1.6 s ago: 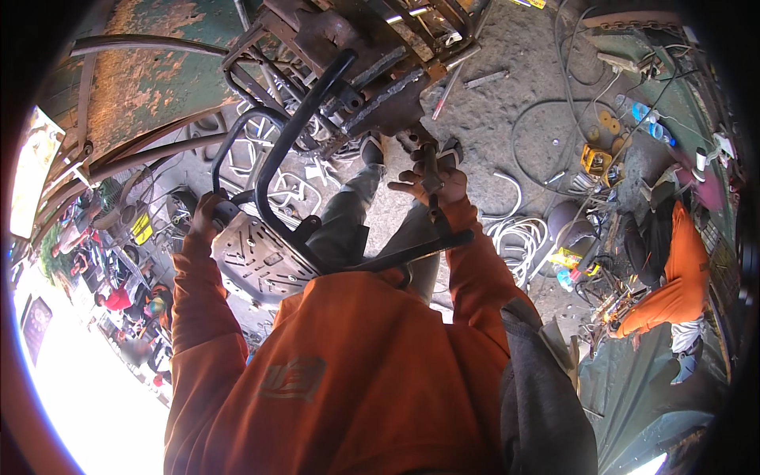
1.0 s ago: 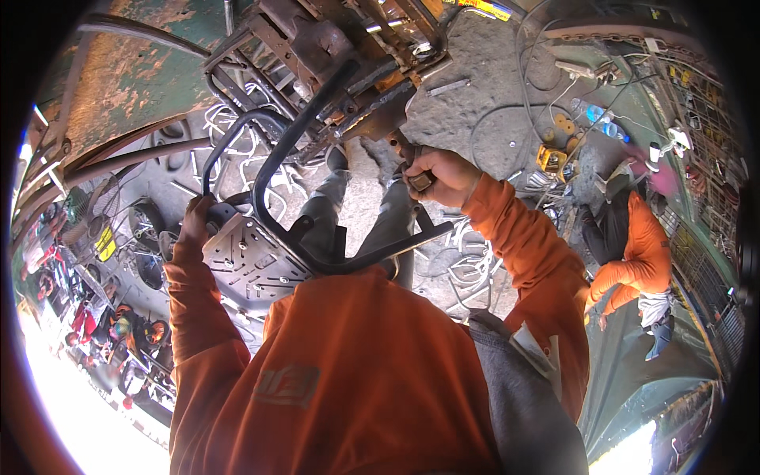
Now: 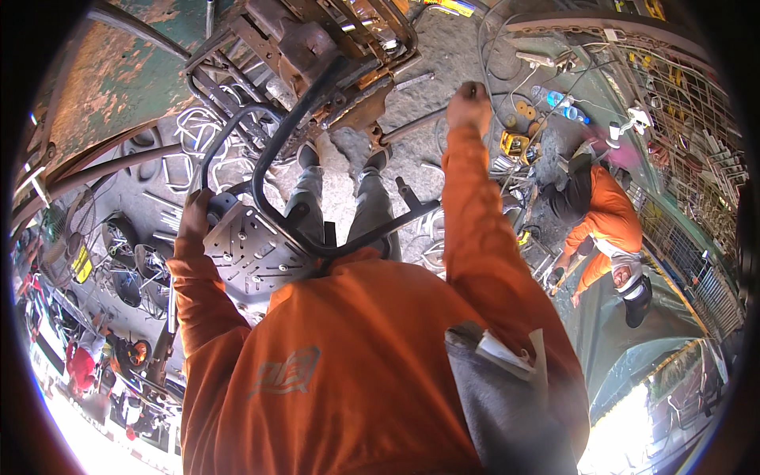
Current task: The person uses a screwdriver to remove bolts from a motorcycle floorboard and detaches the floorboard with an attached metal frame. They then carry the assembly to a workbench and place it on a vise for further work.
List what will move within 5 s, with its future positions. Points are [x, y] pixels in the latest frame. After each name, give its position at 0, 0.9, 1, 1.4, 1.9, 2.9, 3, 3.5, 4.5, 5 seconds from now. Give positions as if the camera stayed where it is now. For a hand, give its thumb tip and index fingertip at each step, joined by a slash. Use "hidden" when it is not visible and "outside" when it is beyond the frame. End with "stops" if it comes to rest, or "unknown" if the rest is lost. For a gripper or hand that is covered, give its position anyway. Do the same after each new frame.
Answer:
black tubular motorcycle rack with perforated plate: [268, 228] [258, 241] [258, 239] [249, 247] [261, 241] [279, 209] [275, 204] [277, 207] [264, 214] [256, 205]
rusty metal vise handle: [418, 123] [400, 116] [401, 114] [398, 118] [395, 125] [398, 113] stops
left hand: [210, 206]/[213, 196] [217, 227]/[208, 211] [212, 216]/[208, 211] [195, 225]/[182, 201] [200, 222]/[198, 208] [215, 165]/[223, 165] [214, 162]/[223, 161] [296, 76]/[287, 73] [237, 84]/[236, 71] [175, 250]/[189, 248]
right hand: [465, 86]/[468, 85] [430, 76]/[430, 79] [429, 75]/[431, 78] [429, 77]/[431, 77] [416, 80]/[432, 82] [442, 199]/[414, 187] [438, 195]/[408, 178] [440, 196]/[410, 176] [427, 196]/[418, 198] [458, 175]/[454, 168]

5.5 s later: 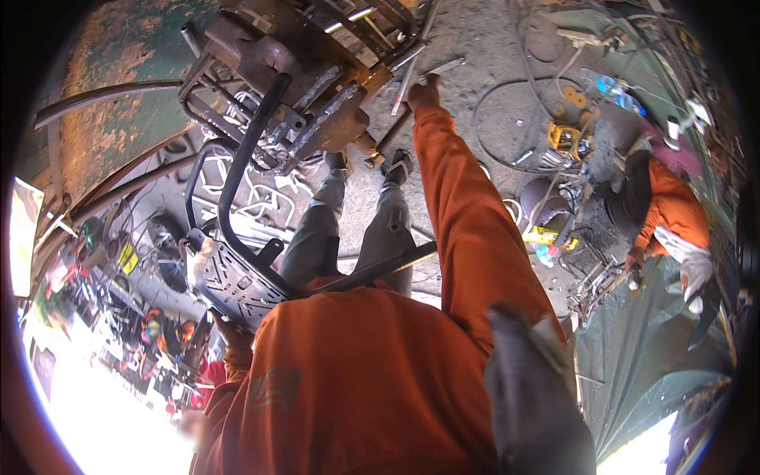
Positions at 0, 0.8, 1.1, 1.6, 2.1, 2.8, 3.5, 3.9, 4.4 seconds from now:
black tubular motorcycle rack with perforated plate: [240, 261] [268, 286] [284, 257] [275, 247] [265, 249] [272, 264] [268, 271] [266, 272] [265, 266]
left hand: [209, 305]/[231, 291] [218, 328]/[237, 314] [222, 315]/[241, 300] [223, 300]/[240, 289] [225, 310]/[232, 294] [245, 327]/[249, 316] [238, 331]/[244, 319] [235, 329]/[239, 319] [233, 321]/[238, 308]
right hand: [411, 83]/[418, 79] [397, 101]/[422, 89] [447, 152]/[440, 152] [459, 188]/[436, 183] [442, 175]/[426, 175] [459, 193]/[453, 214] [460, 202]/[459, 231] [459, 197]/[458, 227] [452, 199]/[452, 225]

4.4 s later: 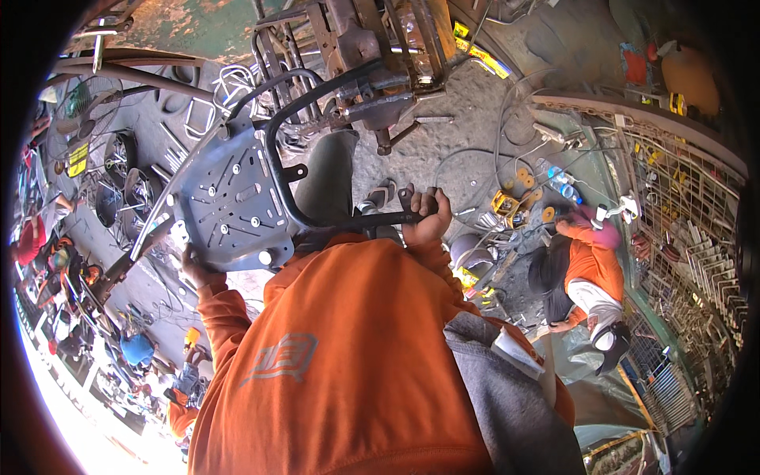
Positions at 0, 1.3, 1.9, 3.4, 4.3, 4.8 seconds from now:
black tubular motorcycle rack with perforated plate: [268, 190] [250, 216] [244, 195] [280, 184] [230, 178] [240, 116]
rusty metal vise handle: [403, 134] [408, 144] [399, 144] [391, 148] hidden hidden
left hand: [188, 244]/[197, 235] [188, 275]/[193, 269] [173, 250]/[179, 245] [223, 228]/[226, 228] [186, 240]/[177, 231] [179, 177]/[176, 175]
right hand: [440, 188]/[434, 205] [440, 119]/[438, 128] [394, 170]/[393, 153] [417, 184]/[417, 184] [414, 155]/[413, 152] [398, 115]/[396, 116]

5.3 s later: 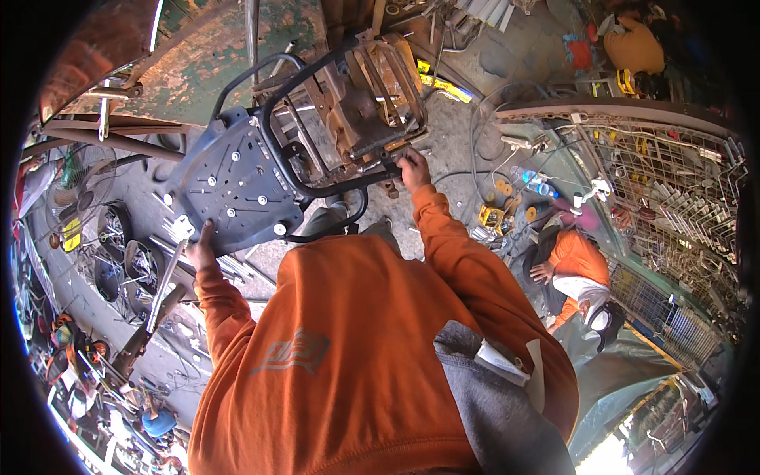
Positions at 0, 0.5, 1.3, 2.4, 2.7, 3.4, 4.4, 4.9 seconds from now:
black tubular motorcycle rack with perforated plate: [268, 166] [273, 171] [240, 189] [234, 196] [244, 193] [278, 228] [266, 196] [274, 190]
rusty metal vise handle: hidden hidden [376, 200] [354, 220] [356, 217] [368, 217] [366, 209] [380, 198]
left hand: [208, 222]/[203, 226] [220, 223]/[219, 231] [202, 230]/[207, 238] [197, 233]/[199, 243] [207, 235]/[210, 239] [255, 275]/[265, 271] [213, 254]/[222, 251] [213, 244]/[224, 238]
right hand: [399, 160]/[395, 159] [397, 154]/[407, 151] [398, 181]/[389, 183] [350, 213]/[341, 213] [338, 217]/[331, 219] [349, 213]/[342, 215] [358, 207]/[344, 208] [359, 194]/[344, 199]

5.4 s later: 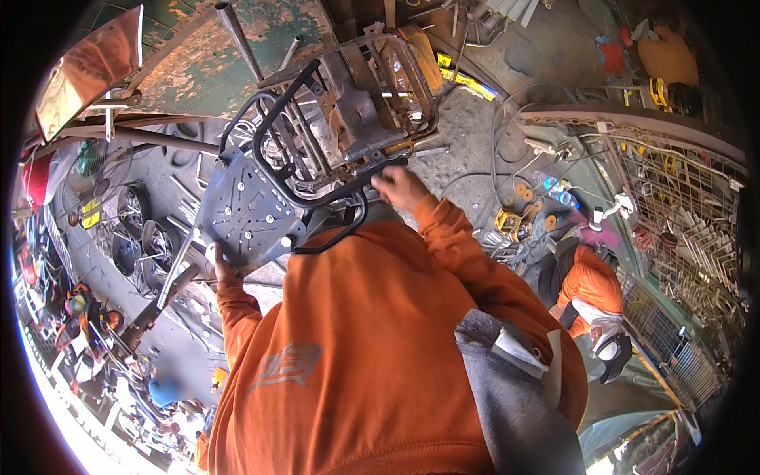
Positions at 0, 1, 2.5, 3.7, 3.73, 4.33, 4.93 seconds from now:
black tubular motorcycle rack with perforated plate: [268, 192] [289, 209] [291, 206] [289, 207] [288, 205] [274, 199] [233, 228]
left hand: [217, 242]/[226, 240] [238, 279]/[243, 267] [238, 279]/[241, 272] [257, 280]/[259, 281] [256, 281]/[257, 282] [247, 265]/[254, 259] [242, 290]/[234, 283]
right hand: [372, 182]/[378, 187] [260, 100]/[273, 94] [273, 105]/[288, 100] [430, 149]/[426, 143] [426, 164]/[423, 158] [370, 203]/[368, 199] [334, 200]/[335, 199]

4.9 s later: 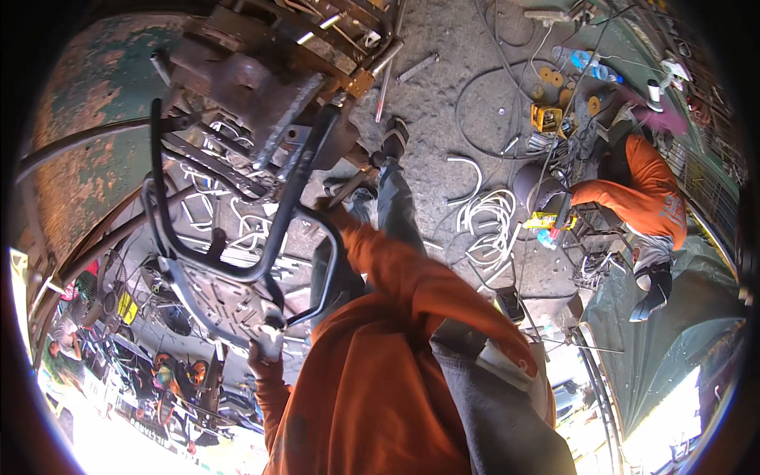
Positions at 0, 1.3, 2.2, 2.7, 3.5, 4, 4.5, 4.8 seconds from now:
black tubular motorcycle rack with perforated plate: [226, 283] [291, 202] [261, 328] [314, 361] [353, 361] [341, 308] [324, 270] [327, 262]
left hand: [266, 344]/[257, 335] [276, 240]/[297, 225] [309, 357]/[310, 338] [371, 366]/[369, 351] [413, 361]/[413, 351] [387, 319]/[395, 310] [364, 274]/[369, 266] [364, 265]/[369, 258]
right hand: [314, 195]/[315, 193] [412, 183]/[406, 180] [241, 298]/[260, 274] [276, 353]/[285, 325] [298, 349]/[304, 324] [302, 301]/[305, 284] [287, 265]/[291, 252] [290, 256]/[294, 244]

